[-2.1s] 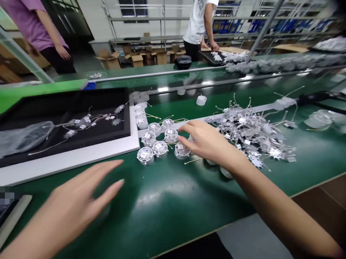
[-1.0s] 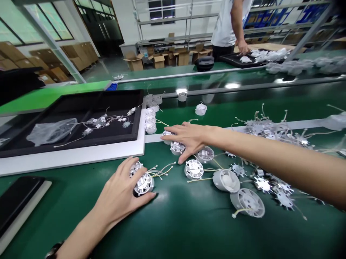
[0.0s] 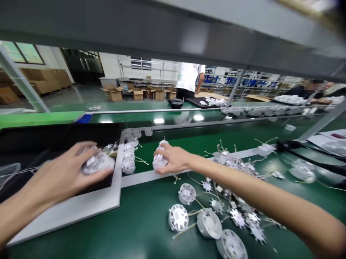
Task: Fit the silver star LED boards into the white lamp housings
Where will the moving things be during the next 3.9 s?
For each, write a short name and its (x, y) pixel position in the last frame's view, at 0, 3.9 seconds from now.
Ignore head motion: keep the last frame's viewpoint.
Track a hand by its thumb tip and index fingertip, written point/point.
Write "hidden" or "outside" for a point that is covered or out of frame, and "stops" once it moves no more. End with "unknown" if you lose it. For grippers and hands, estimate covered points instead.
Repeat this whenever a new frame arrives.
bunch of white lamp housings: (96, 162) (144, 144)
bunch of white lamp housings: (161, 158) (166, 145)
left hand: (106, 164)/(98, 153) (149, 149)/(145, 139)
right hand: (155, 172)/(153, 155) (167, 153)/(162, 144)

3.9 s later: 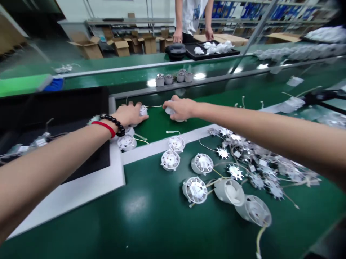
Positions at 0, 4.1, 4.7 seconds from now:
white lamp housing: hidden (179, 242) (175, 257)
white lamp housing: (230, 191) hidden (148, 224)
left hand: (148, 117)/(141, 105) outside/(198, 252) outside/(191, 250)
right hand: (172, 119)/(164, 109) (152, 184)/(155, 148) (235, 182)/(230, 172)

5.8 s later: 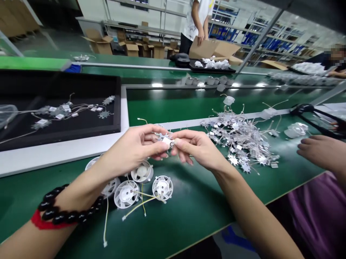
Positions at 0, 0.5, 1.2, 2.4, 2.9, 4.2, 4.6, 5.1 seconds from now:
white lamp housing: (163, 188) (163, 188) (163, 188) (163, 188) (163, 188) (181, 190) (184, 192) (184, 195)
silver star LED board: (167, 142) (168, 151) (169, 160) (174, 153) (185, 227) (214, 175) (208, 195) (197, 193)
left hand: (176, 147)/(174, 138) (173, 156)/(174, 143) (173, 153)/(180, 150) (156, 211)/(160, 210) (159, 214)/(166, 198) (185, 201)/(192, 194) (188, 202)/(192, 191) (185, 205)/(188, 194)
right hand: (172, 141)/(168, 144) (180, 147)/(172, 146) (176, 162)/(176, 165) (178, 153)/(183, 159) (190, 217)/(192, 223) (215, 173)/(215, 184) (212, 188)/(212, 197) (199, 190)/(201, 198)

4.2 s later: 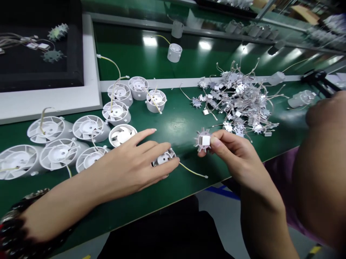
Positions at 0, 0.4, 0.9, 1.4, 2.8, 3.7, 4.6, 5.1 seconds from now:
white lamp housing: (164, 157) (167, 159) (166, 162) (162, 160) (165, 162) (165, 163) (164, 161) (169, 148)
silver star LED board: (204, 141) (193, 163) (180, 160) (175, 155) (167, 161) (165, 162) (163, 161) (169, 146)
left hand: (166, 168)/(175, 162) (169, 169)/(176, 158) (165, 172)/(170, 162) (165, 176)/(169, 139) (164, 172)/(166, 154) (167, 175)/(170, 154) (167, 167)/(172, 157) (113, 120)/(121, 118)
right hand: (206, 139)/(203, 151) (200, 155)/(197, 165) (183, 158)/(185, 165) (185, 152)/(190, 164) (171, 158)/(182, 170) (172, 161)/(182, 170) (183, 163)/(176, 160) (165, 154)/(158, 136)

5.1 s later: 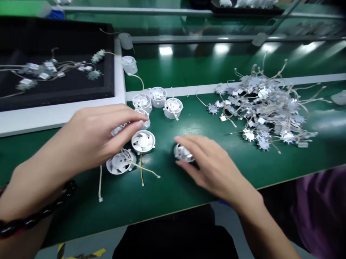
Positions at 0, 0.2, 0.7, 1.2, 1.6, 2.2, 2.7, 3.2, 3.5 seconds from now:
white lamp housing: (184, 153) (197, 135) (200, 133) stops
white lamp housing: (143, 142) (144, 143) (171, 151) (169, 159) stops
silver star LED board: (184, 151) (197, 132) (202, 131) (202, 131) (202, 131) (202, 131) (202, 131) (202, 131) hidden
silver star LED board: (212, 109) (212, 109) (212, 109) (212, 109) (212, 109) (212, 109) (212, 98) (153, 115) (159, 126)
left hand: (140, 127)/(144, 124) (146, 151)/(148, 137) (166, 162)/(172, 135) (169, 167)/(175, 147) (170, 171)/(174, 151) (172, 169)/(178, 165) (175, 163)/(180, 151) (154, 114)/(155, 115) (158, 123)/(160, 126)
right hand: (181, 158)/(175, 141) (187, 145)/(182, 130) (183, 156)/(175, 135) (187, 159)/(178, 148) (182, 159)/(182, 166) (221, 114)/(221, 112) (202, 103)/(209, 103) (191, 92)/(192, 69) (166, 130)/(152, 127)

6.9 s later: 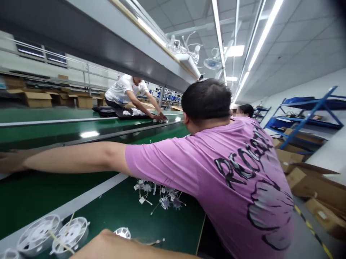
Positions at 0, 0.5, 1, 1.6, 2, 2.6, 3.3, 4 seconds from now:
white lamp housing: (122, 235) (122, 235) (122, 235) outside outside outside outside outside
silver star LED board: hidden hidden (77, 256) outside outside outside outside outside

